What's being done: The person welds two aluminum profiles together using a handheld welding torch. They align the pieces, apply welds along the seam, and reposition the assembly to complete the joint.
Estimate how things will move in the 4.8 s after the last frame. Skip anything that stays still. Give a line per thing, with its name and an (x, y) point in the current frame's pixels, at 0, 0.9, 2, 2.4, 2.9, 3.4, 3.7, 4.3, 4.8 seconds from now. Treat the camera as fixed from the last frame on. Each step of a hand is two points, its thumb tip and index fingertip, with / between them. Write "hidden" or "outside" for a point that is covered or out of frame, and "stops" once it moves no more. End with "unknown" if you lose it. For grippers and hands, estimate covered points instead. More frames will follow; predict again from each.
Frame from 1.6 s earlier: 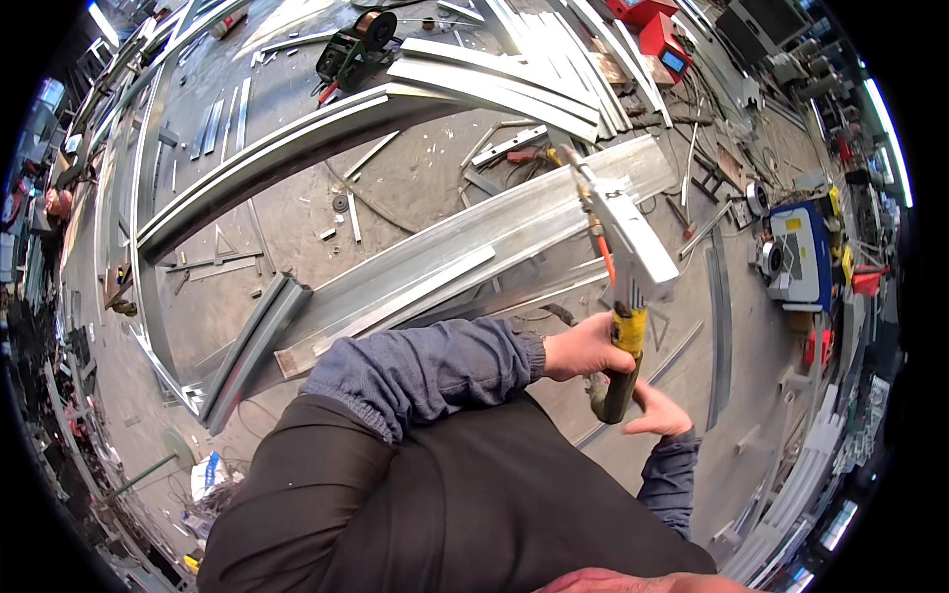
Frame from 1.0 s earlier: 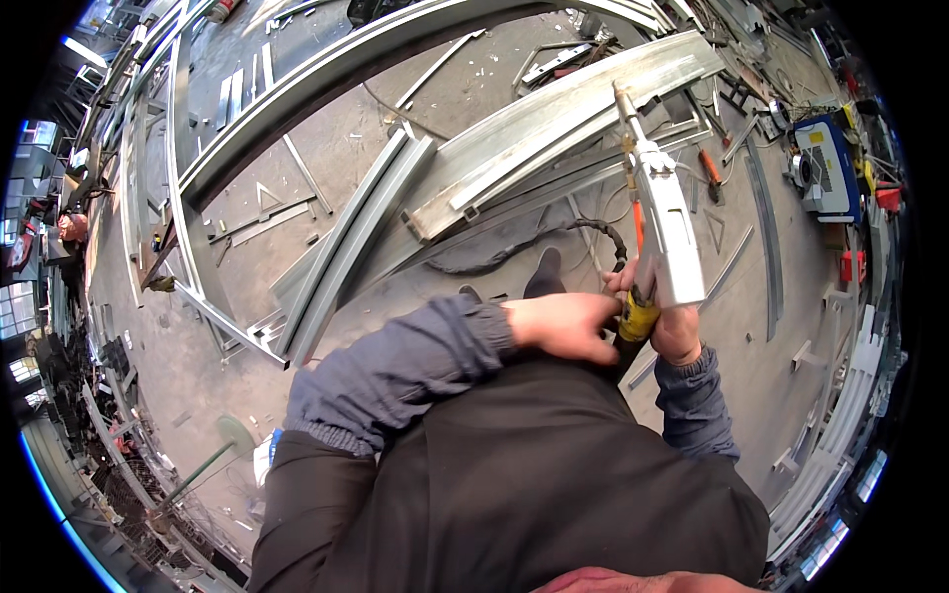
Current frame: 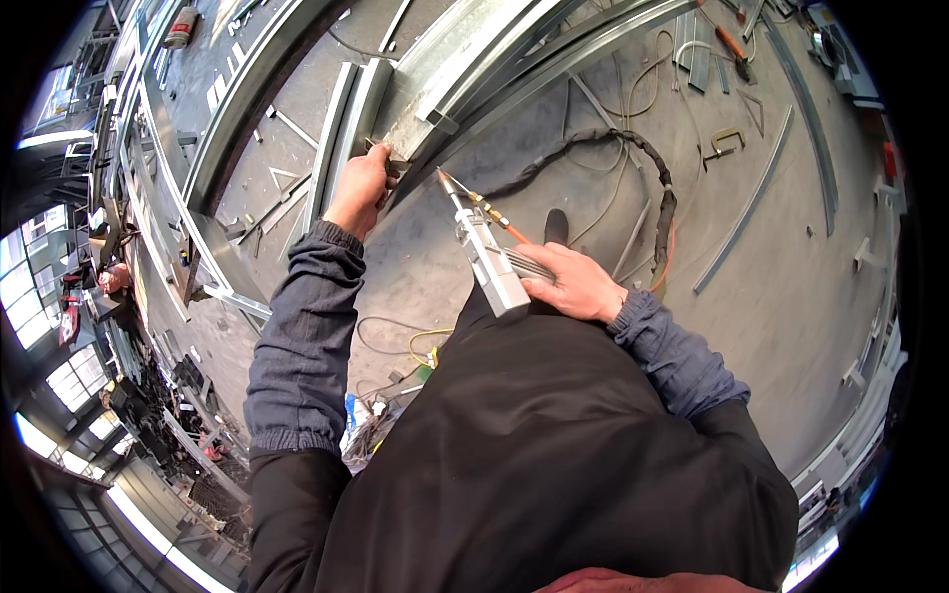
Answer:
silver handheld welding torch: (489, 259) (464, 259) (461, 261) (460, 260) (458, 261) (457, 260) (460, 259) (610, 212) (680, 96)
long stepped metal profile: (356, 126) (356, 126) (356, 126) (356, 126) (356, 126) (356, 126) (356, 126) (356, 126) (361, 151)
left hand: (386, 142)/(396, 172) (391, 141)/(400, 173) (390, 142)/(396, 173) (391, 141)/(397, 173) (390, 142)/(397, 171) (389, 142)/(395, 173) (389, 143)/(397, 173) (354, 236)/(295, 210) (356, 243)/(314, 210)
right hand: (524, 286)/(516, 249) (493, 284)/(492, 248) (490, 285)/(488, 251) (490, 287)/(489, 252) (490, 286)/(488, 252) (489, 285)/(486, 252) (490, 285)/(487, 251) (634, 253)/(614, 218) (690, 143)/(676, 114)

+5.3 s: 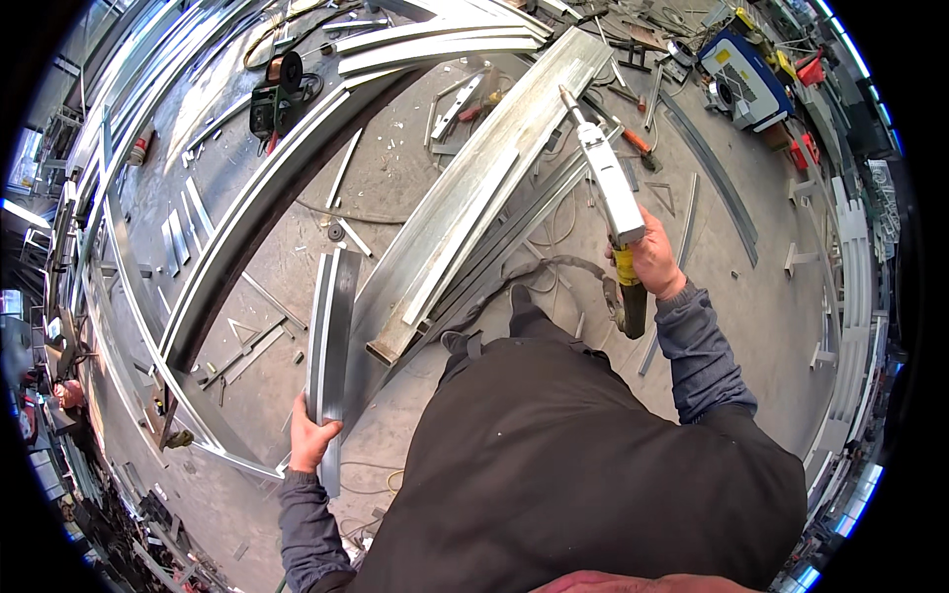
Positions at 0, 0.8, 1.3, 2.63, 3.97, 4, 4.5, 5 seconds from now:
silver handheld welding torch: (611, 185) (656, 130) (649, 125) (461, 93) stops
narrow square metal tube: (319, 348) (466, 168) (473, 170) (464, 209) (461, 204) (461, 204) (452, 219) (455, 228)
long stepped metal profile: (338, 356) (487, 179) (493, 179) (485, 222) (493, 198) (493, 198) (477, 227) (479, 234)
left hand: (339, 424)/(306, 391) (442, 251)/(418, 206) (457, 257)/(434, 211) (488, 246)/(447, 203) (478, 215)/(453, 187) (478, 214)/(454, 187) (459, 243)/(436, 215) (481, 254)/(433, 222)
right hand: (633, 232)/(607, 197) (668, 171)/(648, 147) (664, 166)/(642, 145) (463, 100)/(467, 102) (525, 97)/(526, 92) (526, 101)/(528, 96) (518, 121)/(522, 100) (513, 126)/(518, 93)

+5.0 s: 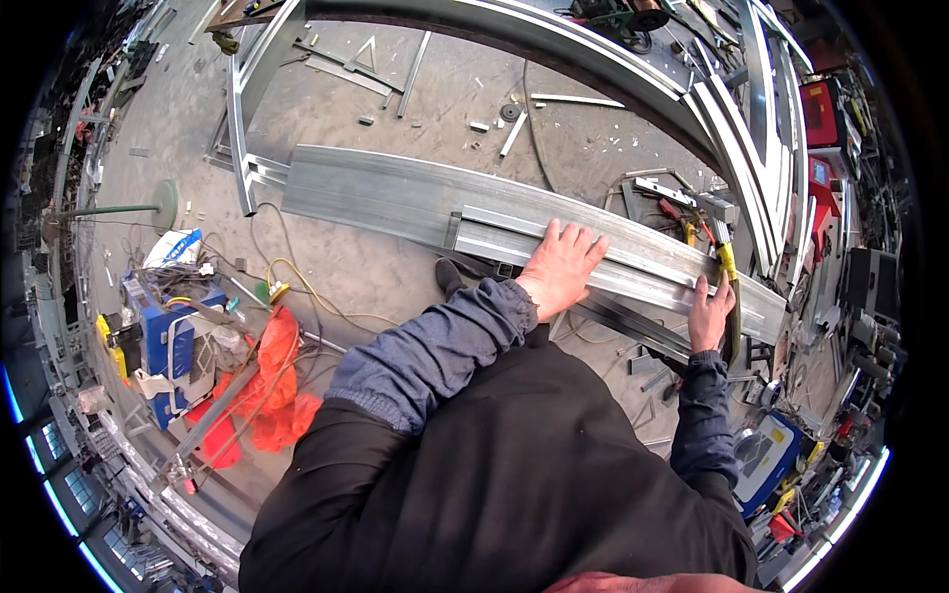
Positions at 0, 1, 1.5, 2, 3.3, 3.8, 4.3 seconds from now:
narrow square metal tube: (586, 248) (588, 247) (588, 245) (584, 248) (606, 247) (608, 249) (594, 244)
right hand: (702, 278)/(728, 272) (721, 310)/(724, 307) (713, 309)/(712, 309) (703, 297)/(713, 295) (621, 294)/(638, 257) (624, 291)/(636, 243) (703, 233)/(701, 231)

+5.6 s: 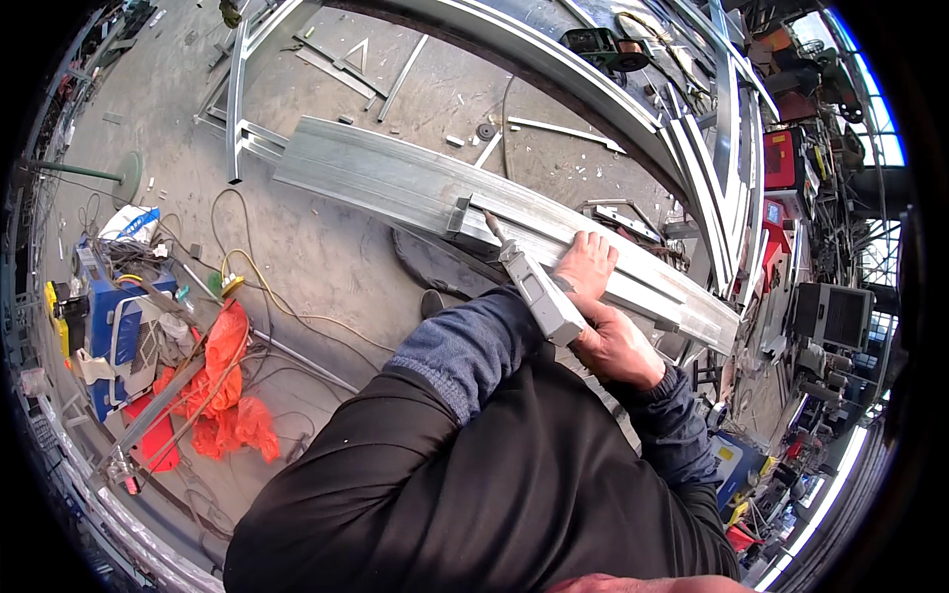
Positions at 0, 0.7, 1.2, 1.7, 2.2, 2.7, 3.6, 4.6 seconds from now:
silver handheld welding torch: (537, 289) (534, 289) (717, 212) (678, 234) (671, 252) (684, 261) (682, 263) (679, 273)
narrow square metal tube: (578, 249) (576, 250) (569, 248) (562, 254) (565, 249) (574, 246) (571, 257) (476, 181)
long stepped metal profile: (572, 271) (571, 269) (580, 261) (615, 247) (650, 236) stops
left hand: (603, 266)/(604, 251) (599, 271)/(602, 254) (589, 293)/(603, 246) (590, 300)/(604, 251) (598, 266)/(602, 251) (611, 262)/(616, 248) (605, 271)/(611, 255) (460, 180)/(463, 169)
right hand: (562, 326)/(554, 302) (560, 323)/(553, 300) (726, 250)/(696, 264) (687, 256)/(671, 271) (680, 273)/(661, 284) (689, 283)/(668, 288) (693, 282)/(664, 290) (687, 296)/(663, 290)

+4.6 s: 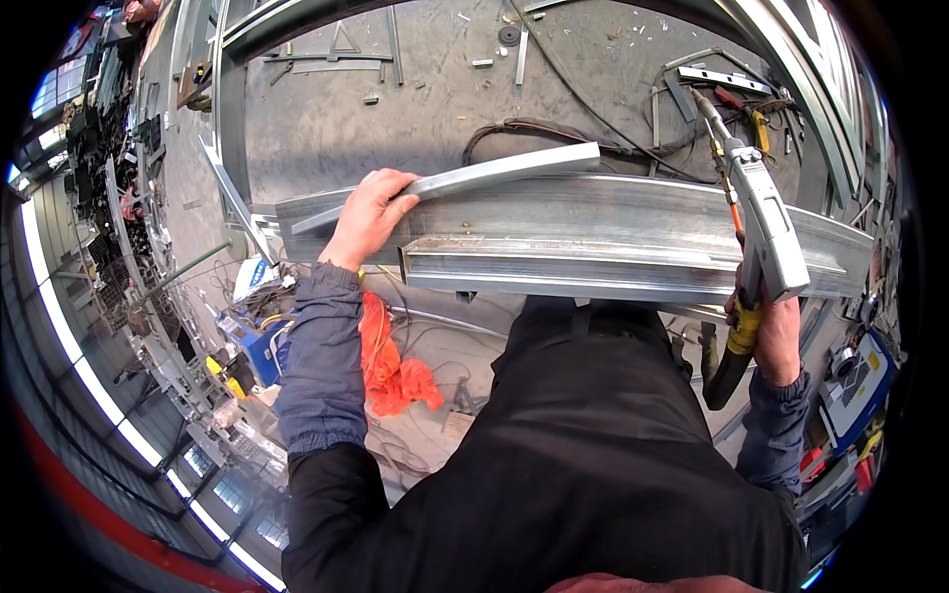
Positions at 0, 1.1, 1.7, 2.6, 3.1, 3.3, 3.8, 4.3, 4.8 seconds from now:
silver handheld welding torch: (765, 222) (761, 227) (754, 221) (750, 219) (750, 218) (744, 221) (756, 225) (764, 233) (765, 236)
long stepped metal profile: (601, 277) (601, 277) (612, 286) (599, 282) (600, 280) (624, 279) (653, 280) (657, 274) (617, 273)
thin flat metal strip: (571, 248) (571, 248) (571, 248) (580, 242) (581, 241) (594, 241) (594, 241) (585, 242) (581, 241)
left hand: (414, 201)/(415, 182) (554, 301)/(549, 243) (552, 301)/(550, 248) (543, 304)/(558, 248) (545, 294)/(563, 241) (536, 286)/(562, 239) (572, 301)/(603, 247) (614, 290)/(641, 245) (530, 284)/(540, 241)
right hand: (771, 275)/(746, 244) (769, 274)/(741, 270) (766, 271)/(742, 264) (767, 271)/(740, 262) (763, 263)/(738, 273) (749, 269)/(734, 274) (766, 270)/(743, 256) (772, 279)/(749, 268) (773, 280)/(749, 278)

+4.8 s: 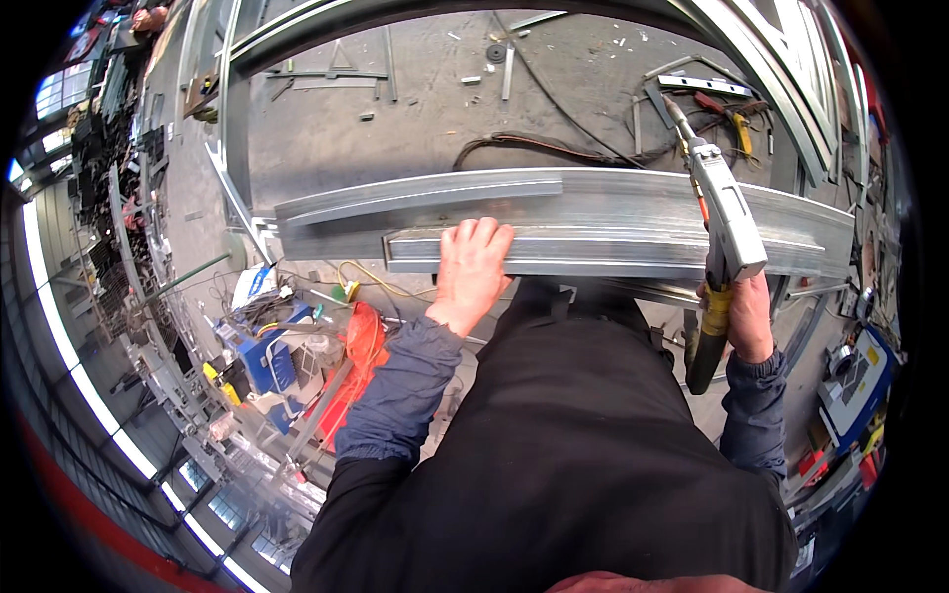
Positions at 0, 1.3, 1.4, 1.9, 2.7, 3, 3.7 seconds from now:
silver handheld welding torch: (727, 215) (716, 207) (716, 210) (753, 233) (770, 244) (770, 244) (787, 236)
narrow square metal tube: (420, 193) (414, 196) (418, 195) (508, 195) (564, 228) (565, 234) (569, 235)
left hand: (503, 276)/(509, 233) (448, 211)/(450, 182) (453, 204)/(450, 183) (564, 205)/(557, 182) (641, 235)/(624, 214) (640, 242)/(621, 224) (588, 240)/(557, 223)
right hand: (737, 255)/(716, 259) (729, 253)/(710, 265) (725, 258)/(709, 267) (755, 281)/(732, 270) (776, 292)/(744, 276) (771, 292)/(744, 276) (783, 283)/(760, 253)

